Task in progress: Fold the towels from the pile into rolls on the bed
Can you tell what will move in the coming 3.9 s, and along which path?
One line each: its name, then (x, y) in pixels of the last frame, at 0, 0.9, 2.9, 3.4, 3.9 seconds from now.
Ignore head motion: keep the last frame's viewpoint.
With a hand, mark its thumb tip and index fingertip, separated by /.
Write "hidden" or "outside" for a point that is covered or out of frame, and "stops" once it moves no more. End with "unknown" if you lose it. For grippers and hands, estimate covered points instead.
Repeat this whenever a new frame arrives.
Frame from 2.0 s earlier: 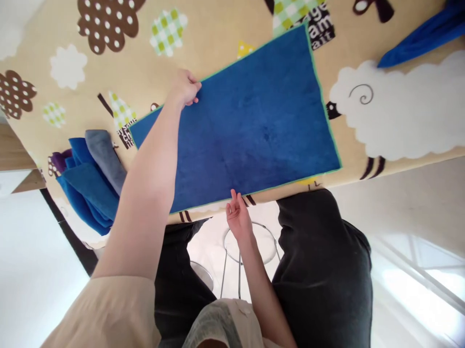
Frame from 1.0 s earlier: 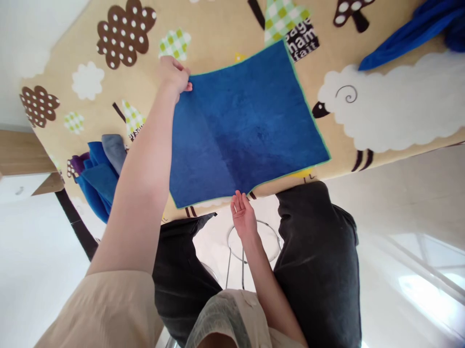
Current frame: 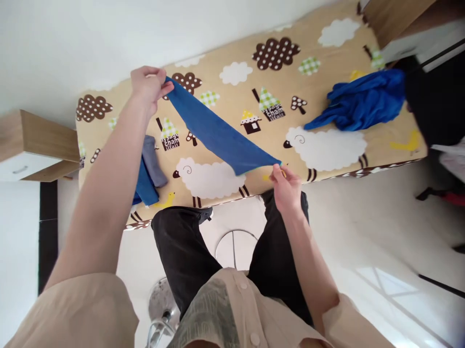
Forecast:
blue towel with green trim: (217, 133) (210, 175) (220, 156) (220, 159) (221, 171)
left hand: (164, 72)/(161, 70) (52, 167)/(37, 150) (192, 188)/(190, 184) (193, 192)/(191, 190) (194, 205)/(189, 202)
right hand: (275, 163)/(274, 166) outside/(452, 69) (259, 173)/(266, 170) (261, 175)/(268, 173) (266, 190)/(274, 184)

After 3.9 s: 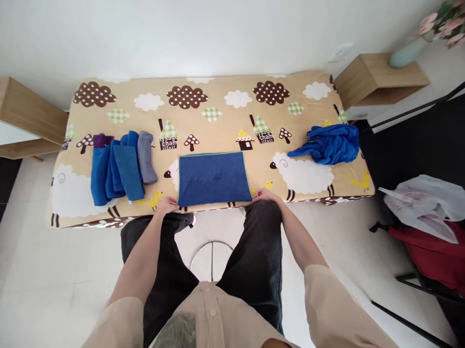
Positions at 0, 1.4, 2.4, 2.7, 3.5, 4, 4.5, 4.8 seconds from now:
left hand: (180, 207)/(176, 203) (180, 151)/(179, 152) (196, 153)/(192, 145) (199, 158)/(196, 151) (204, 187)/(204, 177) (176, 207)/(175, 202) (158, 205)/(161, 203) (165, 210)/(165, 207)
right hand: (252, 202)/(259, 198) (242, 147)/(244, 151) (225, 152)/(226, 146) (233, 154)/(237, 146) (221, 187)/(220, 177) (269, 191)/(266, 186) (293, 211)/(283, 204) (261, 204)/(260, 199)

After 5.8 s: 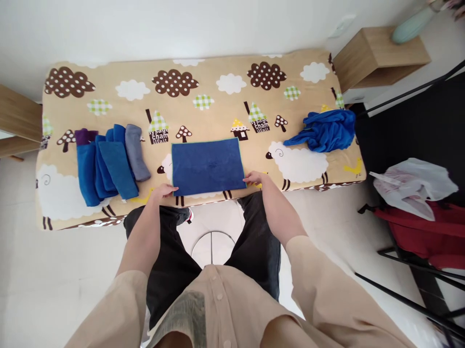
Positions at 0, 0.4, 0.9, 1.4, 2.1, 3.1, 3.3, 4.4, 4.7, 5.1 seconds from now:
right hand: (240, 183)/(245, 183) (239, 183)/(242, 181) (242, 188)/(240, 181) (241, 177)/(239, 175) (241, 177)/(240, 175) (242, 177)/(244, 174) (242, 176)/(244, 174) (215, 194)/(213, 182) (225, 190)/(224, 180) (241, 185)/(236, 175)

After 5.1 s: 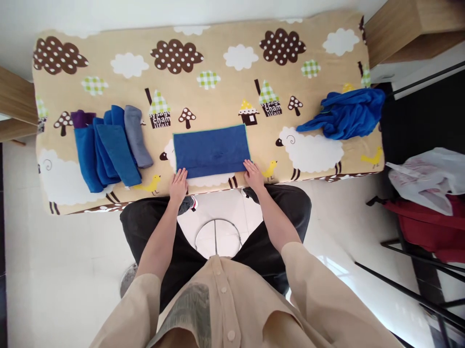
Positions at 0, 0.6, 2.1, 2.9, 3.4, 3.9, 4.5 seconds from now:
left hand: (185, 182)/(188, 171) (177, 174)/(180, 168) (177, 167)/(175, 173) (178, 170)/(176, 168) (182, 175)/(182, 164) (177, 170)/(180, 161) (175, 160)/(175, 166)
right hand: (247, 174)/(242, 163) (254, 169)/(248, 162) (251, 156)/(252, 165) (250, 159)/(251, 158) (248, 165)/(247, 155) (251, 160)/(248, 154) (251, 150)/(251, 158)

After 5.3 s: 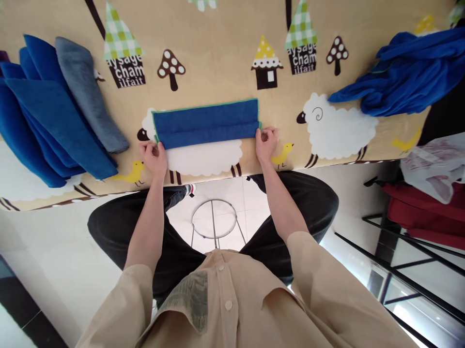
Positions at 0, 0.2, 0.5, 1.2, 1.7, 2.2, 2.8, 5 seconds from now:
blue towel with green trim: (207, 125) (206, 124) (207, 124) (206, 120) (206, 120) (209, 121) (207, 121) outside
left hand: (159, 142)/(159, 148) (160, 145)/(156, 141) (166, 147)/(166, 139) (158, 142)/(157, 130) (150, 125)/(153, 130) (173, 134)/(170, 122) (188, 134)/(187, 135) outside
right hand: (259, 127)/(259, 134) (258, 129)/(261, 130) (256, 134)/(249, 127) (255, 126)/(253, 118) (258, 114)/(255, 126) (250, 116)/(253, 108) (238, 123)/(235, 110) unknown

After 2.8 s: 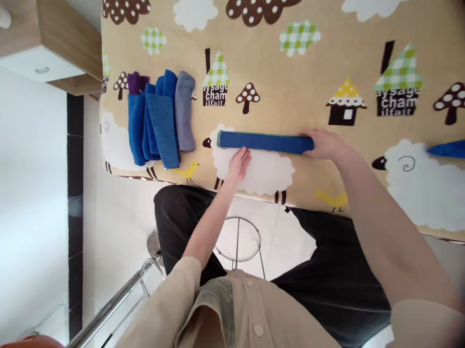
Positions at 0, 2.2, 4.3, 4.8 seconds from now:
blue towel with green trim: (266, 142) (143, 133) hidden (189, 117)
bright blue towel: (450, 149) (450, 149) (450, 149) outside
left hand: (246, 149)/(244, 149) (135, 138)/(121, 71) unknown

